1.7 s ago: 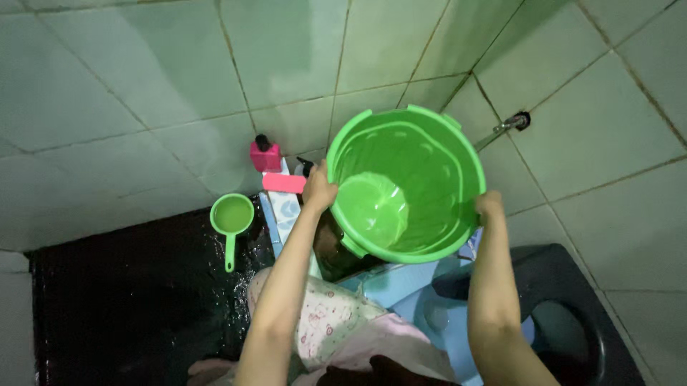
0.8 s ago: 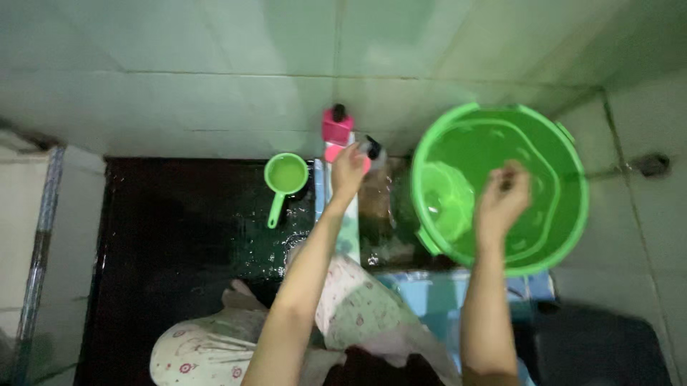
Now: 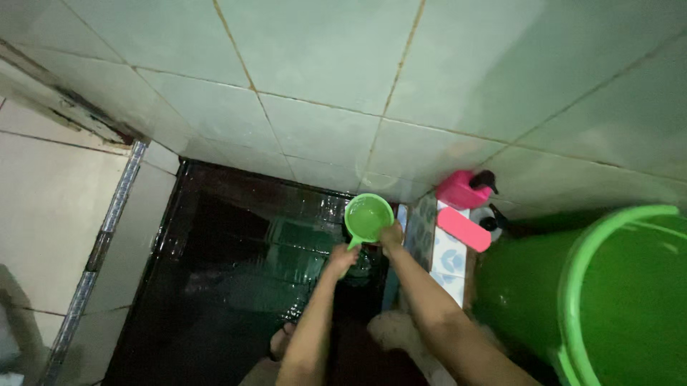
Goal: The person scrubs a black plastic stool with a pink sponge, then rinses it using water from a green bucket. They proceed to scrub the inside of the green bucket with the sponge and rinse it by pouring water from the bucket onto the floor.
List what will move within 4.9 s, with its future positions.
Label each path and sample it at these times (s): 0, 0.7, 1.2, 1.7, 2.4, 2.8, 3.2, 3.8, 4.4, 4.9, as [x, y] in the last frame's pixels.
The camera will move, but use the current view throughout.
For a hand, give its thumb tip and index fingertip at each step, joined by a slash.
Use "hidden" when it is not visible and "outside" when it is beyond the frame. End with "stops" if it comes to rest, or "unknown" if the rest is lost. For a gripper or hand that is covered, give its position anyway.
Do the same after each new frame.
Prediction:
large green plastic bucket: [606, 300] [606, 300] [606, 300] [606, 300] [606, 300] [606, 300] [606, 300] [606, 300] [615, 291] [586, 309]
green water dipper with handle: [368, 219] [563, 237] outside [578, 210] [333, 192] [317, 185] [341, 191] [459, 218] [469, 215] [469, 215]
pink scrubbing sponge: [463, 229] [463, 229] [463, 229] [463, 229] [392, 205] [355, 200] [372, 202] [366, 195] stops
left hand: [364, 239]/[359, 245] [519, 281]/[504, 257] [621, 283]/[623, 275] [537, 273]/[522, 242] [337, 235]/[328, 232] [318, 225]/[311, 223] [325, 231]/[324, 222] [424, 244]/[419, 230] [603, 250]/[621, 217] [569, 244]/[630, 202]
right hand: [380, 219]/[380, 212] [564, 239]/[560, 233] [649, 229]/[631, 219] [624, 252]/[606, 270] [405, 219]/[404, 213] [361, 201]/[363, 195] [374, 190]/[376, 188] [488, 221]/[469, 222] [610, 254]/[605, 250] [522, 260]/[521, 258]

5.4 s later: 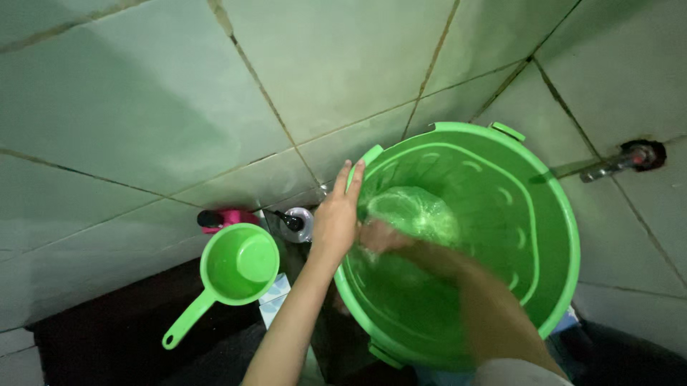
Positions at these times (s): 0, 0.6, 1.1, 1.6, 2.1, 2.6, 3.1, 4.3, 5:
large green plastic bucket: [455, 244] [447, 247] [444, 203] [406, 219] [357, 205] [290, 222] [201, 259] [196, 271] [400, 251]
left hand: [342, 210]/[360, 156] [355, 213]/[340, 184] [339, 252]/[319, 217] [267, 289]/[249, 257] [236, 287]/[219, 261] [208, 303]/[193, 284] [149, 343]/[142, 332] [142, 337]/[135, 321] [251, 306]/[216, 266]
right hand: [401, 233]/[405, 226] [410, 260]/[406, 237] [550, 248]/[547, 243] [538, 288]/[541, 273] outside/[437, 367] outside outside outside [585, 287]/[581, 270]

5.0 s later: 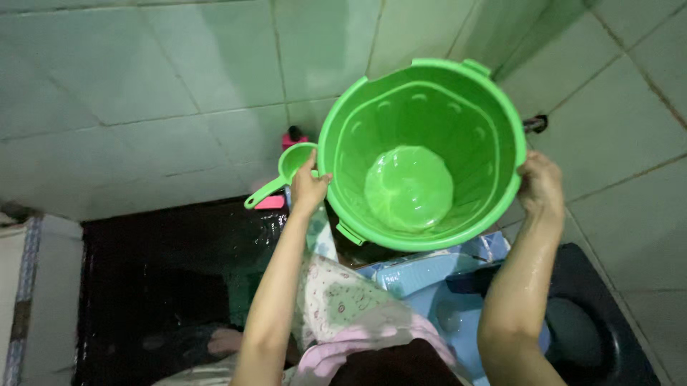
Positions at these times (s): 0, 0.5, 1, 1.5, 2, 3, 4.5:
large green plastic bucket: [421, 157] [426, 178] [435, 174] [429, 187] stops
left hand: [329, 177]/[313, 149] [362, 179]/[353, 154] [375, 179]/[364, 155] [373, 164]/[374, 163] [348, 188]/[344, 158] [147, 167]/[185, 121] outside
right hand: [519, 169]/[517, 159] [496, 189]/[495, 186] [506, 183]/[511, 184] [487, 157]/[488, 159] [407, 234]/[399, 217] [353, 161]/[373, 125] unknown

